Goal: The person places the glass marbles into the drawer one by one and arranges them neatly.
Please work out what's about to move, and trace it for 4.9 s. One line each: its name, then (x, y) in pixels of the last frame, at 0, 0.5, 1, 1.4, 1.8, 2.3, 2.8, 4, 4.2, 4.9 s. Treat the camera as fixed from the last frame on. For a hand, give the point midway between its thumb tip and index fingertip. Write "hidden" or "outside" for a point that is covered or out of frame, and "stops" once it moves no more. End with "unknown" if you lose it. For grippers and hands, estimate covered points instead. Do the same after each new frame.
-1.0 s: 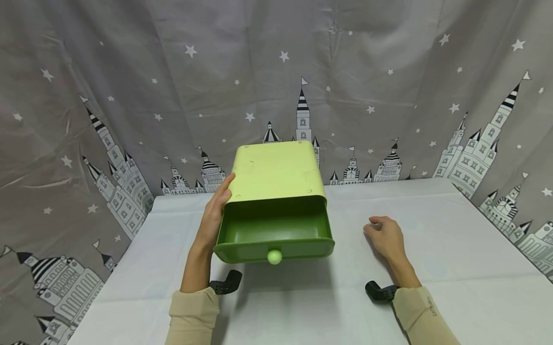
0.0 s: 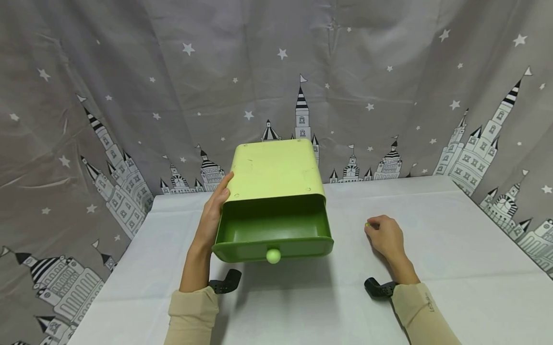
yellow-green glass marble: (367, 225) (368, 226) (368, 225) (367, 225) (367, 224) (368, 222) (364, 213) (345, 198) (335, 202) (314, 215)
right hand: (357, 223) (358, 224) (357, 224) (358, 224) (357, 224) (359, 222) (354, 212) (334, 199) (324, 204) (302, 218)

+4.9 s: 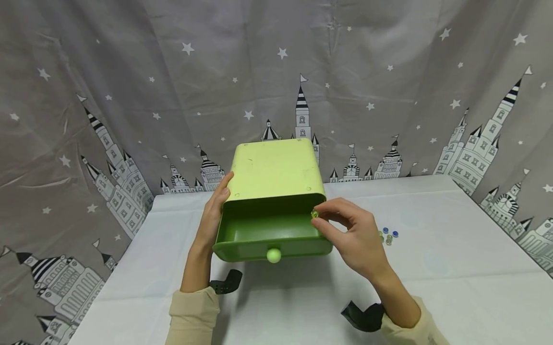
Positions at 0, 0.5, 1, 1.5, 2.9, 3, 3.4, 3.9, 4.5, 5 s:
right hand: (303, 217) (298, 219) (298, 220) (297, 219) (303, 215) (305, 215) (313, 212) (324, 207) (341, 199) (353, 198)

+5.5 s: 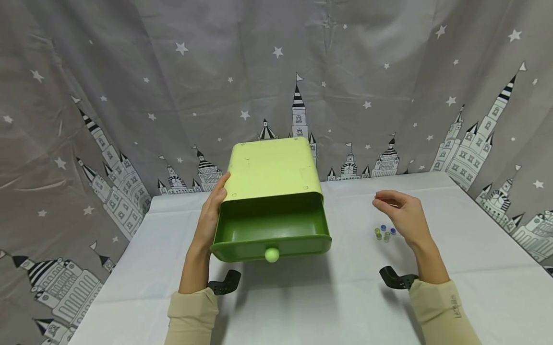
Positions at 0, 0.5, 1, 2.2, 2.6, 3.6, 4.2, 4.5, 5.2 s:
light blue glass marble: (383, 227) (383, 227) (383, 227) (383, 227) (383, 227) (383, 226) (383, 223) (383, 223) (376, 214)
right hand: (363, 198) (368, 206) (372, 216) (372, 227) (372, 228) (373, 226) (373, 224) (372, 224) (366, 213)

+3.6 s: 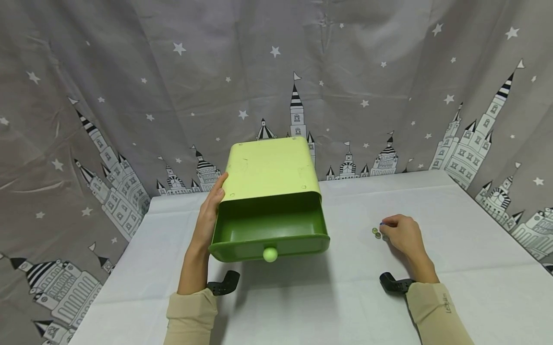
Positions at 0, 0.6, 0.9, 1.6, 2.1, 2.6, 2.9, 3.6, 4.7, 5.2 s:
light blue glass marble: (382, 224) (381, 222) (382, 221) (375, 213) (357, 205) (343, 201) (322, 211) (308, 219) hidden hidden
right hand: (372, 225) (372, 223) (371, 223) (364, 212) (346, 205) (331, 202) (312, 213) (297, 222) stops

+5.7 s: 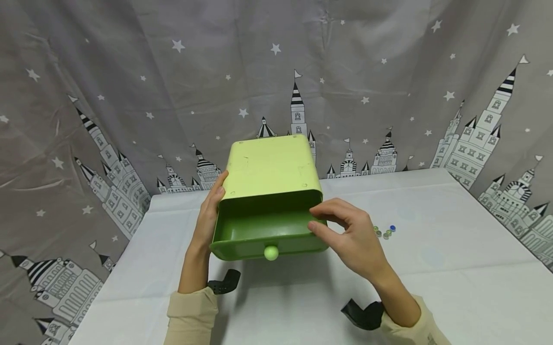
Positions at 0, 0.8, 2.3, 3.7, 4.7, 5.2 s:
right hand: (300, 220) (339, 193) (380, 214) (380, 226) stops

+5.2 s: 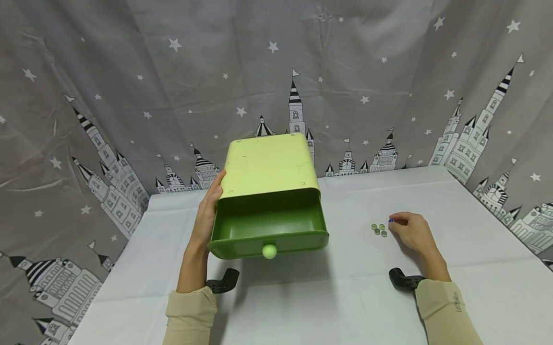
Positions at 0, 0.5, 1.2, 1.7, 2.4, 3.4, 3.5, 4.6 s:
dark blue glass marble: (391, 220) (391, 219) (385, 210) (383, 203) (373, 196) (328, 207) (324, 209) (299, 226)
right hand: (379, 221) (379, 219) (373, 210) (371, 203) (360, 197) (317, 210) (312, 213) (296, 221)

